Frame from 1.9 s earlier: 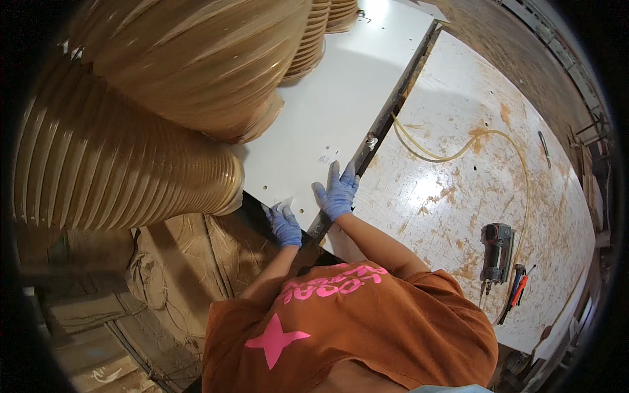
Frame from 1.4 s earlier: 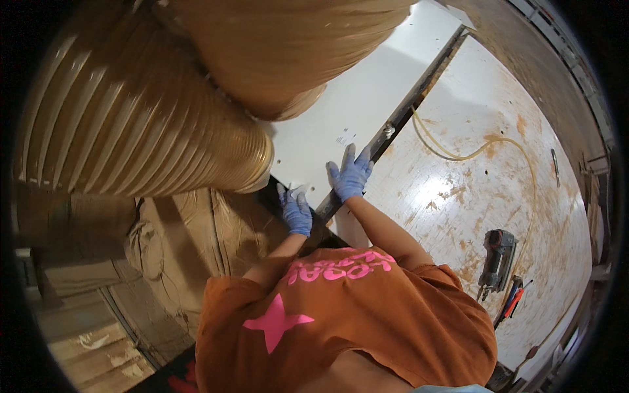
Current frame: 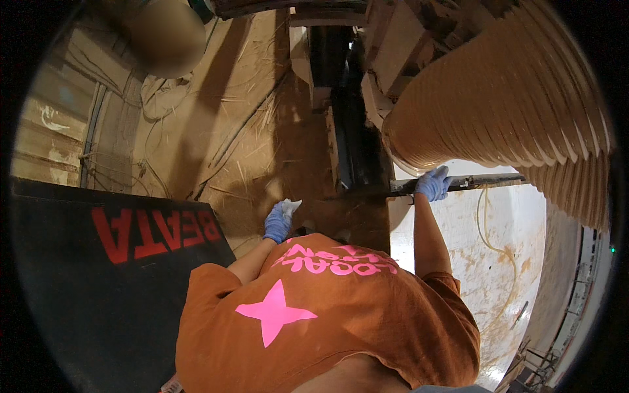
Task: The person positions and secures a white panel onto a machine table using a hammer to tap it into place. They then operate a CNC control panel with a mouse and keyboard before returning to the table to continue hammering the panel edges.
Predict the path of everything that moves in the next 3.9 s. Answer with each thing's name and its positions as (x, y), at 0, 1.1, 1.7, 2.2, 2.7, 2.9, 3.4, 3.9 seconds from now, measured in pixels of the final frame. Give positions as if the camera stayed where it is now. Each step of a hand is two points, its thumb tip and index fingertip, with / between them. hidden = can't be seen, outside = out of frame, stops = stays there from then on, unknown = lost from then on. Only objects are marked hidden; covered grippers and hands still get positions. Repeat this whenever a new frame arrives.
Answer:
white paper scrap: (290, 206) (288, 204) (291, 203) (298, 188) (301, 167) (307, 154) hidden hidden
left hand: (289, 207)/(289, 203) (288, 206)/(287, 200) (289, 206)/(288, 198) (297, 190)/(299, 188) (309, 185)/(302, 170) (312, 190)/(308, 176) stops
right hand: (433, 166)/(446, 169) (422, 176)/(431, 177) stops

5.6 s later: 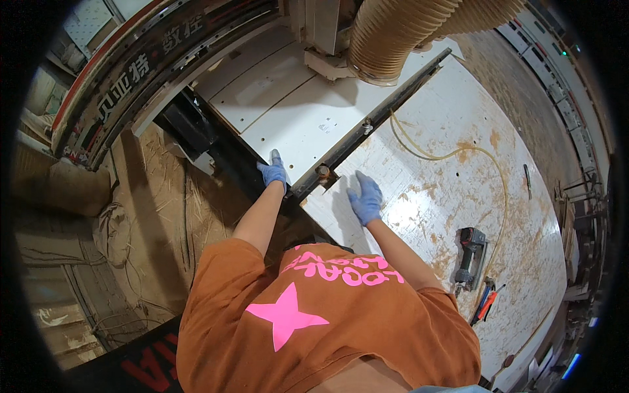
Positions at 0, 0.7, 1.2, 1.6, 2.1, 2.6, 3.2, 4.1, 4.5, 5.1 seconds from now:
right hand: (348, 189)/(358, 171) (366, 209)/(374, 195) stops

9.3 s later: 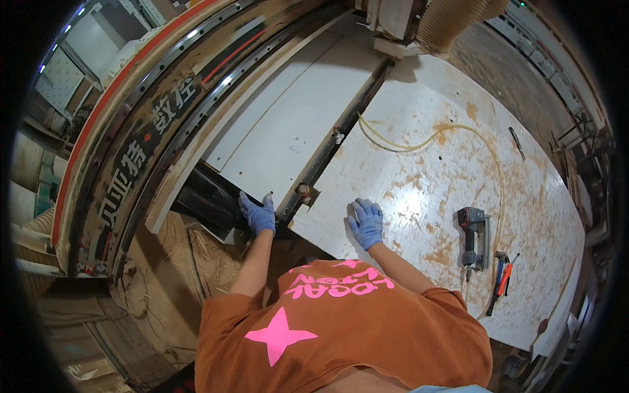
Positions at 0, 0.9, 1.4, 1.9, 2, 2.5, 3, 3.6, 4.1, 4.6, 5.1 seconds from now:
left hand: (269, 195)/(242, 191) (262, 184)/(242, 192) (261, 188)/(242, 193) (263, 190)/(245, 194) (263, 190)/(245, 194) (264, 192)/(247, 197) (265, 194)/(249, 200) (267, 193)/(252, 197) (268, 194)/(252, 199) (273, 204)/(255, 203) (266, 213)/(251, 216)
right hand: (351, 218)/(355, 203) (327, 152)/(344, 143) (308, 137)/(338, 131) (311, 137)/(340, 132) (312, 137)/(340, 132) (314, 138)/(340, 132) (316, 141)/(341, 134) (316, 141)/(341, 134) (378, 150)/(384, 145) (418, 90)/(416, 93) (423, 56)/(422, 58)

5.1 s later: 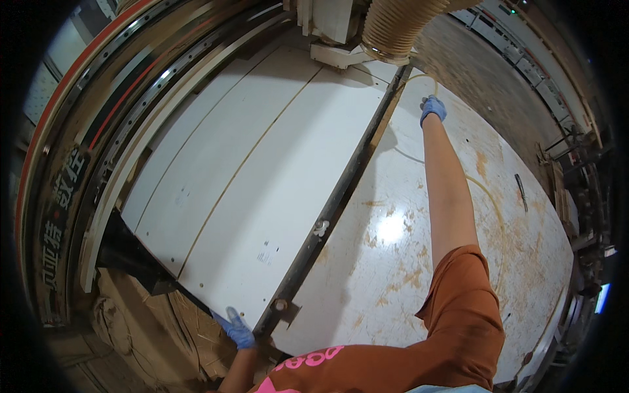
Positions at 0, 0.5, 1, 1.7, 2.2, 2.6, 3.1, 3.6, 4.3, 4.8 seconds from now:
thin yellow air hose: (470, 178) (475, 168) (501, 179) (526, 253) (532, 271) (528, 236) (533, 237) stops
left hand: (229, 308)/(212, 307) (222, 313)/(204, 311) (216, 316)/(199, 315) (221, 298)/(208, 291) (257, 327)/(230, 322) (300, 359)/(273, 358) (259, 331)/(237, 326) (239, 291)/(225, 278) (244, 303)/(230, 292) (253, 302)/(239, 292)
right hand: (431, 93)/(427, 95) (450, 75)/(448, 75) (489, 131)/(489, 129) (510, 250)/(510, 243) (524, 263)/(525, 256) (516, 227)/(515, 221) (475, 290)/(482, 280) (425, 331)/(432, 321) (383, 338)/(387, 327) (388, 339)/(393, 328)

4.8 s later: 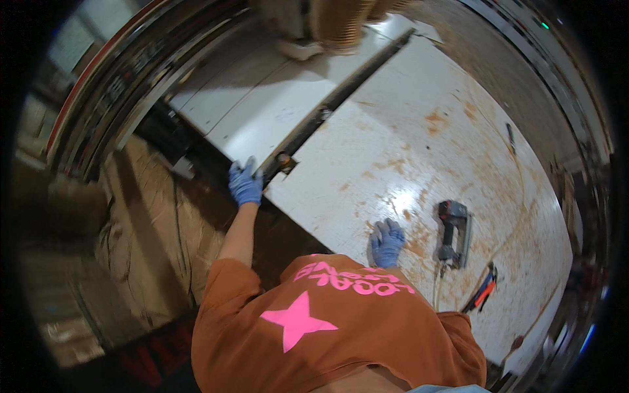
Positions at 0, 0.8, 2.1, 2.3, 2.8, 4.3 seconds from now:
left hand: (260, 171)/(252, 159) (251, 167)/(244, 157) (257, 165)/(249, 154) (257, 167)/(247, 157) (260, 171)/(252, 161) (280, 199)/(256, 187)
right hand: (373, 236)/(379, 223) (366, 234)/(373, 224) (370, 234)/(375, 224) (371, 234)/(375, 223) (344, 181)/(353, 169) (291, 131)/(304, 123)

